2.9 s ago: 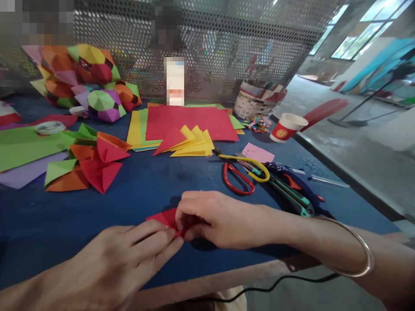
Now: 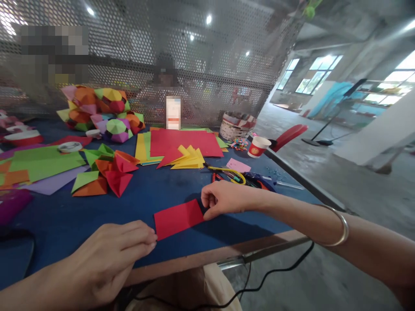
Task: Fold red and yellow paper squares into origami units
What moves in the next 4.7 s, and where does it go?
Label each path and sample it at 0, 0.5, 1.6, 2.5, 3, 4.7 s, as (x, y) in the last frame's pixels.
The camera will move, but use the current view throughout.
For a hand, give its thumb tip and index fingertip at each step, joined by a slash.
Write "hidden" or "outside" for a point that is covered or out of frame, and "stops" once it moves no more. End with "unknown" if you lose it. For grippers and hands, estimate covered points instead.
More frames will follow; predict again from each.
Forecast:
red paper square: (179, 219) (179, 217) (168, 199) (178, 215) (179, 216) (183, 211)
left hand: (130, 250)/(161, 253) (149, 197)/(161, 202) (173, 180)/(174, 180) (170, 260)/(184, 205) (159, 231)/(171, 229) unknown
right hand: (202, 219)/(205, 209) (187, 225)/(179, 205) (186, 196)/(167, 200) (193, 212)/(190, 216) (189, 227)/(194, 226) (190, 202)/(194, 201)

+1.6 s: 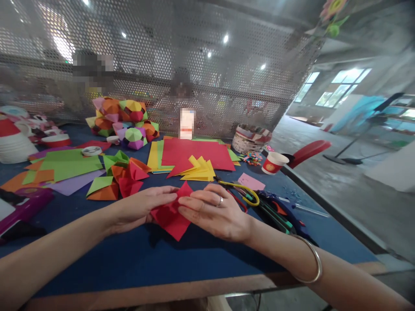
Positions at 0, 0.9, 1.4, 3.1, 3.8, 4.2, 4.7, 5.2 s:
red paper square: (175, 213) (185, 232) (186, 233) (189, 227) stops
left hand: (183, 194)/(183, 192) (172, 283)/(192, 223) (164, 248)/(176, 247) unknown
right hand: (195, 212)/(175, 214) (201, 231)/(196, 234) (196, 248)/(200, 247) (197, 217)/(202, 217) (197, 219)/(202, 213) (196, 218)/(201, 213) (195, 219)/(201, 214) (190, 234)/(199, 216)

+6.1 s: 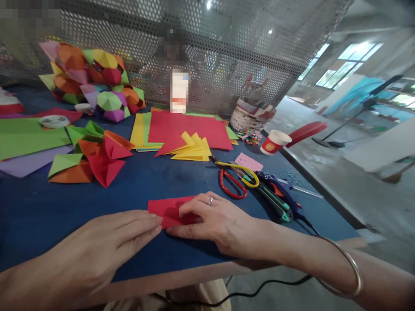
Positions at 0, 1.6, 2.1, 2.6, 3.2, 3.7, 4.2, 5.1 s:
red paper square: (173, 212) (178, 212) (180, 211) (176, 212) (174, 215) (172, 212) (166, 204) (165, 216)
left hand: (123, 237)/(161, 232) (129, 229)/(169, 227) (137, 230)/(175, 231) unknown
right hand: (198, 228)/(167, 232) (227, 228)/(203, 229) (226, 229)/(203, 230) (227, 228)/(203, 229) (228, 228)/(202, 231) (172, 227)/(176, 199) (180, 204)/(177, 212) (187, 221)/(177, 228)

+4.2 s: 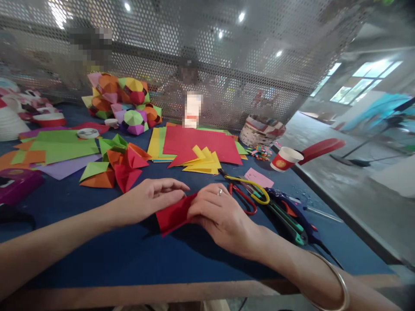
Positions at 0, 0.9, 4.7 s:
red paper square: (178, 213) (176, 225) (175, 221)
left hand: (187, 195)/(189, 192) (171, 210)/(176, 185) unknown
right hand: (192, 214)/(188, 222) (197, 233)/(187, 238) (197, 221)/(185, 232)

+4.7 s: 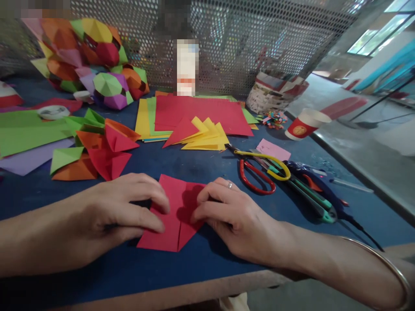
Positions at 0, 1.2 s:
red paper square: (178, 213) (186, 209)
right hand: (206, 210)/(191, 224) (206, 235)/(182, 245)

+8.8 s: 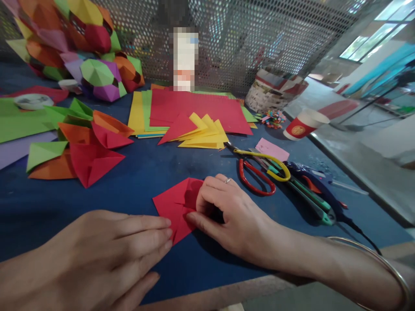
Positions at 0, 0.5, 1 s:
right hand: (188, 212)/(204, 220) (188, 210)/(204, 219) (181, 226)/(199, 211)

